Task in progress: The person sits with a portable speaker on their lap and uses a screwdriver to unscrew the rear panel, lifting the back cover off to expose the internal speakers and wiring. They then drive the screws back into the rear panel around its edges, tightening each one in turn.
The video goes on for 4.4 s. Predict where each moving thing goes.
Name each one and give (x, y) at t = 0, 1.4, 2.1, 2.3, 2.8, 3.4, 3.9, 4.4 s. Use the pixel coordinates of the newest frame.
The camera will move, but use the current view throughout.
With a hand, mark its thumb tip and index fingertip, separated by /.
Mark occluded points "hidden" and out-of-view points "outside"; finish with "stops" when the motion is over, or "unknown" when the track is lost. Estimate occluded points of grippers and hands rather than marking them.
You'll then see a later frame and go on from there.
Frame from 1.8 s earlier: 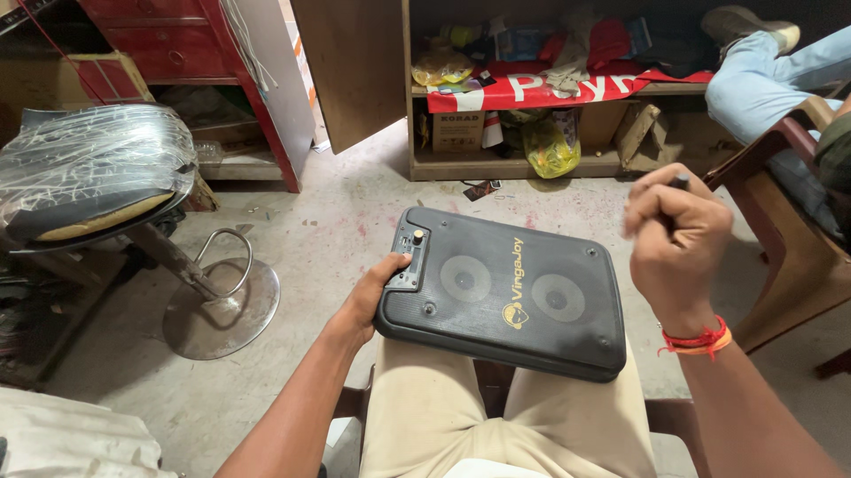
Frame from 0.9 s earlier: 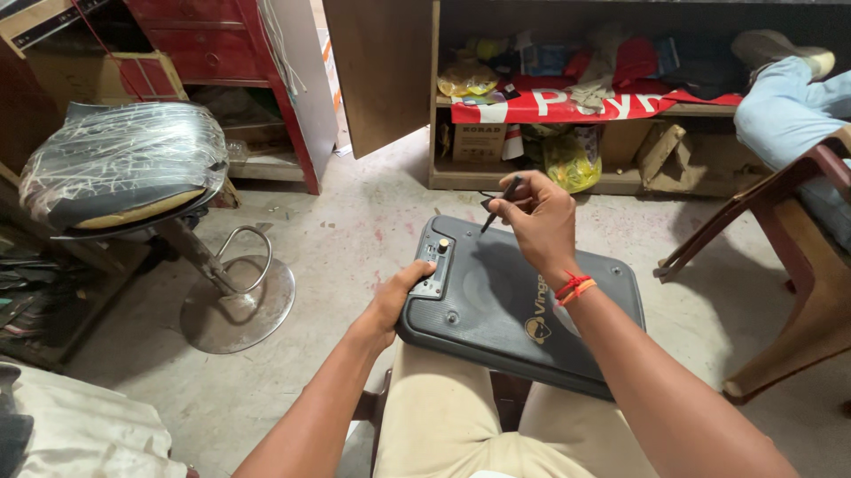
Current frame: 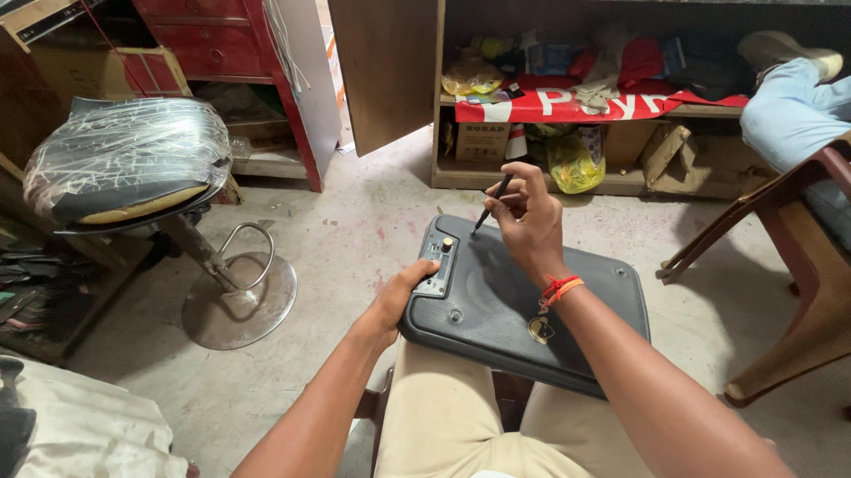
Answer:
right hand: (488, 198)/(506, 170) (486, 182)/(479, 186) (482, 184)/(487, 165) (483, 187)/(501, 167) (487, 187)/(492, 182) (480, 188)/(480, 181) (478, 197)/(476, 192) (469, 204)/(478, 196)

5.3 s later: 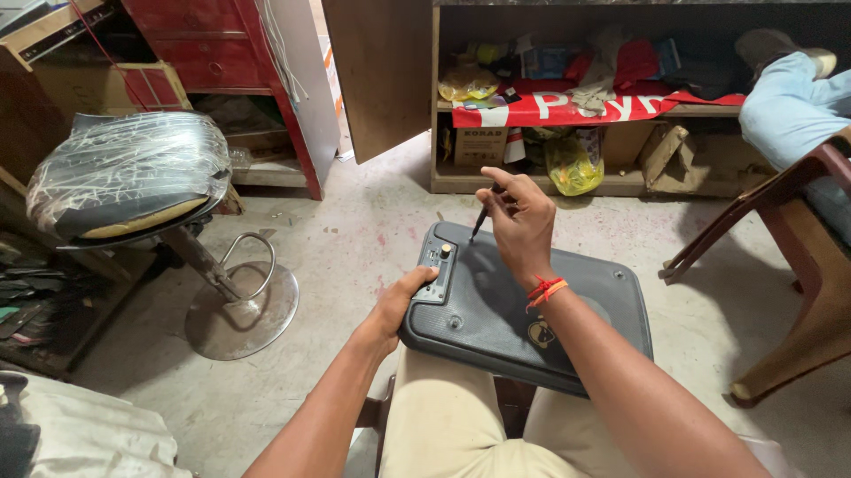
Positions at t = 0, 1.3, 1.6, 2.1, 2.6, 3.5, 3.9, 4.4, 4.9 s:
right hand: (480, 194)/(487, 168) (494, 196)/(495, 174) (460, 202)/(485, 185) (481, 190)/(494, 188) (486, 197)/(493, 179) (482, 186)/(489, 182) (489, 195)/(490, 181) (476, 195)/(490, 188) (489, 195)/(486, 191)

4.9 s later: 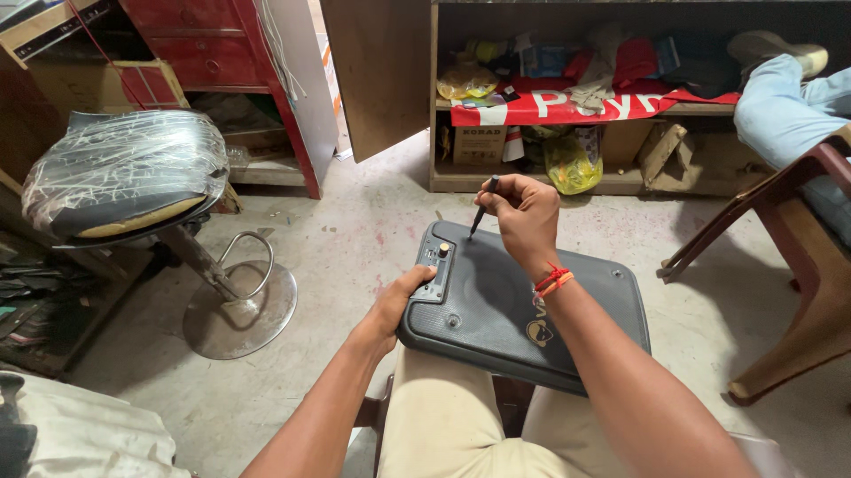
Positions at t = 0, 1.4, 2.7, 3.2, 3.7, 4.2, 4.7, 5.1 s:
small black screwdriver: (484, 206) (484, 207) (477, 207) (471, 217) (471, 215) (483, 211) (483, 225) (486, 220)
right hand: (487, 194)/(484, 190) (485, 191)/(500, 178) (477, 189)/(487, 177) (487, 207)/(475, 192) (473, 191)/(486, 176) (479, 196)/(488, 186) (498, 225)/(501, 223) (491, 225)/(500, 211)

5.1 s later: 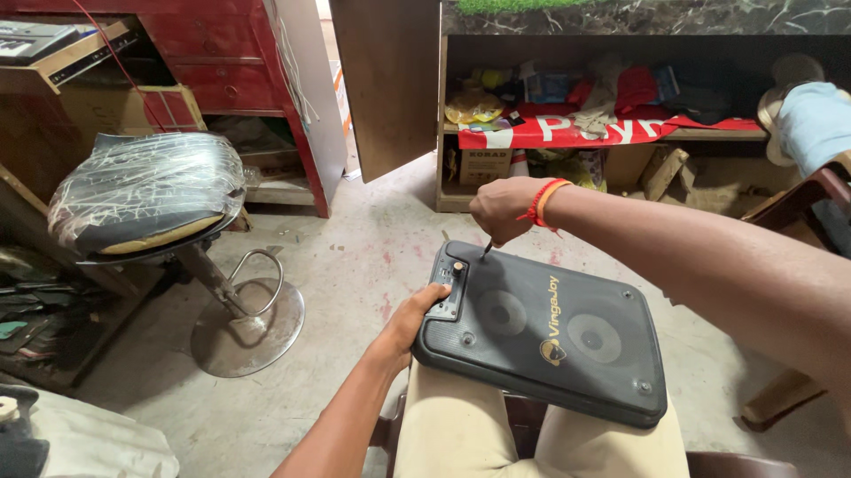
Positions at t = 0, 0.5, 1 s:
right hand: (496, 247)/(505, 234) (494, 248)/(509, 232) (495, 255)/(517, 258)

